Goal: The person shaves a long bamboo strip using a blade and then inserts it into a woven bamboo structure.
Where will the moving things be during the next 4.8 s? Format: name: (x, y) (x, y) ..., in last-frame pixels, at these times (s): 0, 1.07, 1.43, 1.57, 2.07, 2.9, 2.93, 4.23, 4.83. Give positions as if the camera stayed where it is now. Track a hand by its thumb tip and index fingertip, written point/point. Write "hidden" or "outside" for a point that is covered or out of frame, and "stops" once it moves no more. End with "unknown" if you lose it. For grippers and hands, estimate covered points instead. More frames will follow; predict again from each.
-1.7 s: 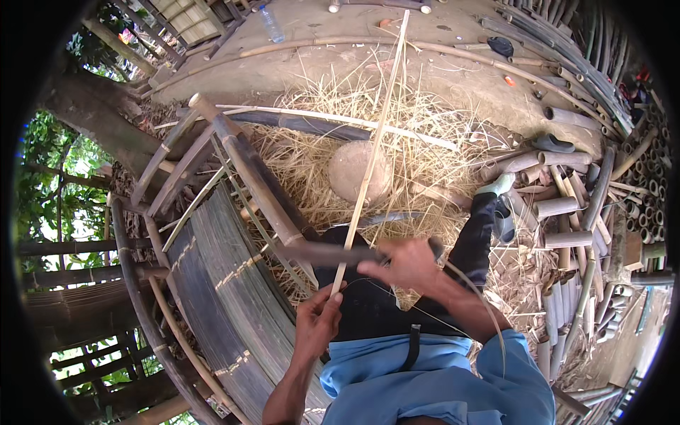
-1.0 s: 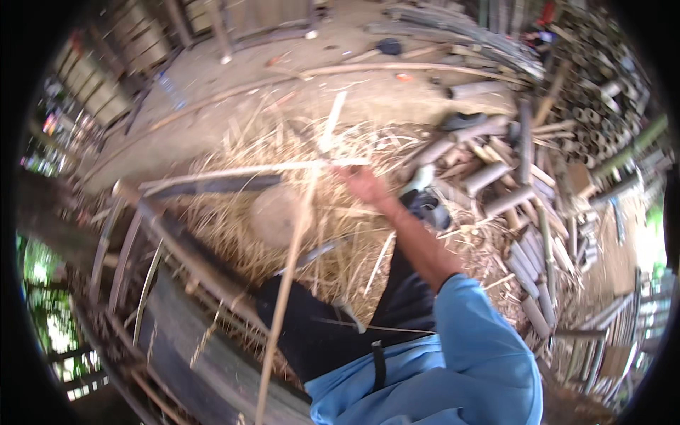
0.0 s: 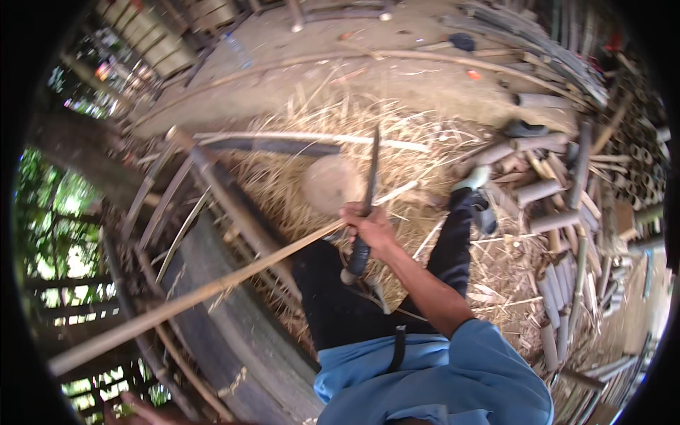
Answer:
machete with black handle: (369, 197) (343, 240) (340, 243) (339, 238) (269, 250) (295, 237) (281, 245) (281, 246) (343, 224)
long thin bamboo strip: (266, 262) (249, 270) (261, 254) (261, 251) (280, 235) (286, 235) (287, 234) (284, 236) (285, 239)
right hand: (339, 213)/(341, 208) (353, 262)/(350, 235) (349, 257)/(348, 238) (350, 256)/(347, 237) (317, 264)/(323, 248) (334, 241)/(339, 232) (332, 242)/(338, 234) (324, 255)/(329, 243) (359, 230)/(366, 225)

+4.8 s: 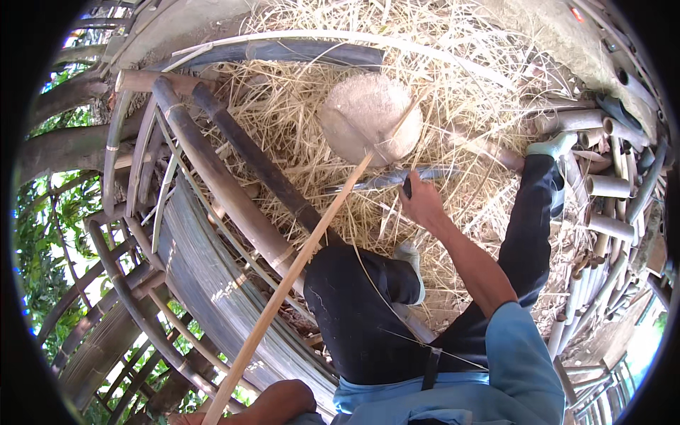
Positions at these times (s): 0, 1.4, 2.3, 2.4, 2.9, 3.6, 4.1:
machete with black handle: (377, 176) (348, 176) (374, 187) (348, 202) (334, 202) (379, 181) (390, 176)
long thin bamboo strip: (287, 285) (274, 293) (278, 289) (285, 297) (281, 294) (230, 323) hidden
right hand: (401, 190)/(411, 182) (371, 218)/(382, 210) (395, 199)/(407, 192) (374, 226)/(385, 217) (371, 229)/(380, 216) (399, 187)/(406, 175) (404, 211)/(418, 203)

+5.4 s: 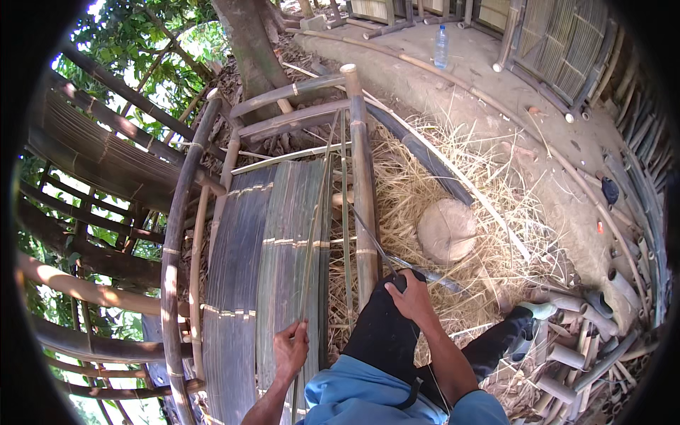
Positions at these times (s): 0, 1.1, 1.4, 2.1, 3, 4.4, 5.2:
machete with black handle: (380, 253) (399, 248) (398, 242) (414, 241) (434, 245) (415, 266) (390, 187)
long thin bamboo strip: (307, 271) (310, 282) (321, 279) (337, 268) (326, 244) stops
long thin bamboo strip: hidden hidden hidden hidden hidden (302, 263) (288, 250)
left hand: (304, 325)/(310, 328) (306, 275)/(314, 283) (316, 268)/(317, 270) (320, 241)/(312, 242) (333, 285)/(326, 279) (298, 275)/(296, 268) (279, 267)/(289, 265)
right hand: (388, 285)/(401, 275) (402, 283)/(408, 282) (409, 270)/(418, 260) (428, 270)/(436, 261) (439, 282)/(447, 276) (428, 284)/(435, 268) (394, 219)/(405, 212)

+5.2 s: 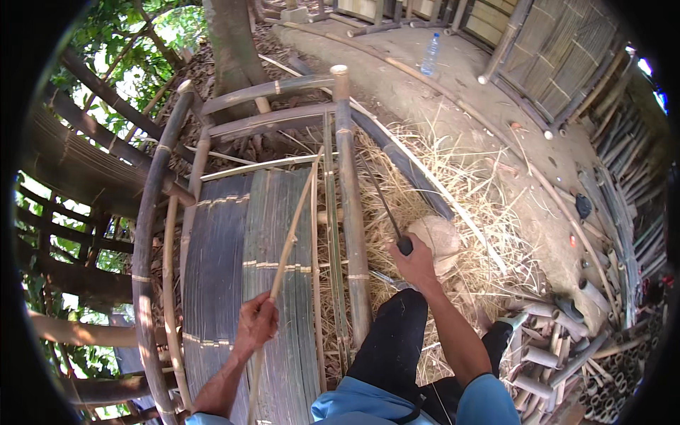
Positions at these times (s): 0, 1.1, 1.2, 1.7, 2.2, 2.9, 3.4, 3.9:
machete with black handle: (388, 210) (495, 238) (522, 248) (552, 306) (551, 329) (495, 321) (504, 294) (511, 216)
long thin bamboo strip: (278, 278) (410, 248) (428, 274) (425, 314) (412, 248) (454, 314) (564, 340) (565, 312)
left hand: (271, 300)/(279, 294) (477, 210)/(477, 201) (507, 220)/(511, 210) (527, 326)/(530, 316) (224, 198)/(235, 204) unknown
right hand: (393, 245)/(402, 236) (492, 250)/(464, 247) (525, 253)/(498, 246) (549, 304)/(542, 299) (550, 317)/(544, 315) (480, 336)/(480, 336) (487, 335)/(501, 319) (502, 272)/(516, 266)

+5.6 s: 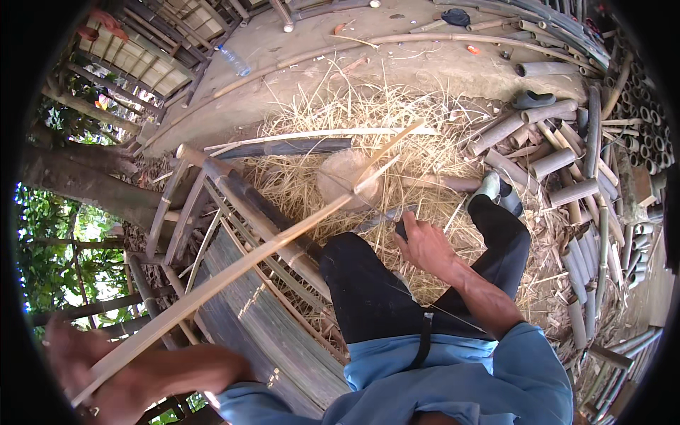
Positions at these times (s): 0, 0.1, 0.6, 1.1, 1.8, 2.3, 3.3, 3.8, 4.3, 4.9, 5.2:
machete with black handle: (377, 210) (383, 208) (401, 165) (350, 247) (295, 260) (310, 230) (378, 207) (398, 193) (315, 217) (351, 217) (265, 239)
long thin bamboo strip: (244, 266) (260, 250) (303, 216) (257, 288) (281, 302) (292, 277) hidden hidden (252, 269) (249, 276) (257, 277)
left hand: (75, 374)/(102, 354) (152, 325)/(195, 299) (242, 261)/(283, 228) unknown
right hand: (399, 236)/(410, 223) (402, 231)/(412, 219) (417, 209)/(426, 200) (387, 278)/(399, 264) (350, 294)/(361, 279) (359, 260)/(368, 249) (391, 226)/(394, 217) (403, 216)/(407, 210) (356, 257)/(359, 238) (364, 244)/(374, 228) (323, 271)/(328, 249)

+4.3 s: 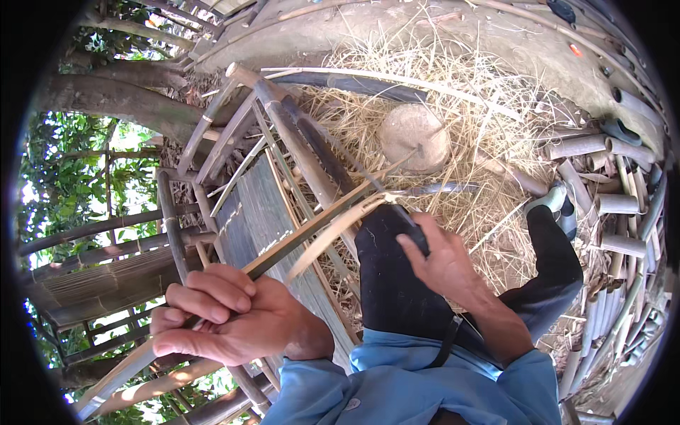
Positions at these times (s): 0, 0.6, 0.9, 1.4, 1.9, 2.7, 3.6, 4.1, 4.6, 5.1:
machete with black handle: (372, 181) (413, 191) (304, 196) (308, 219) (318, 220) (356, 200) (400, 172) (307, 229) (370, 185) (414, 183)
long thin bamboo strip: (276, 253) (272, 252) (282, 255) (293, 237) (306, 227) (311, 220) (302, 231) (305, 244) (316, 229) (322, 221)
left hand: (158, 356)/(182, 317) (157, 341)/(185, 309) (165, 354)/(196, 324) (153, 337)/(186, 323) (143, 331)/(175, 327) (133, 323)/(159, 313) (158, 355)/(191, 338) (179, 372)/(213, 353) (166, 371)/(198, 348) (154, 352)/(189, 335)
right hand: (406, 241)/(416, 220) (419, 227)/(435, 211) (366, 251)/(378, 228) (378, 249)/(384, 233) (380, 240)/(387, 229) (406, 224)/(410, 215) (417, 212)/(427, 201) (375, 249)/(384, 232) (398, 221)/(406, 211) (427, 205)/(433, 200)

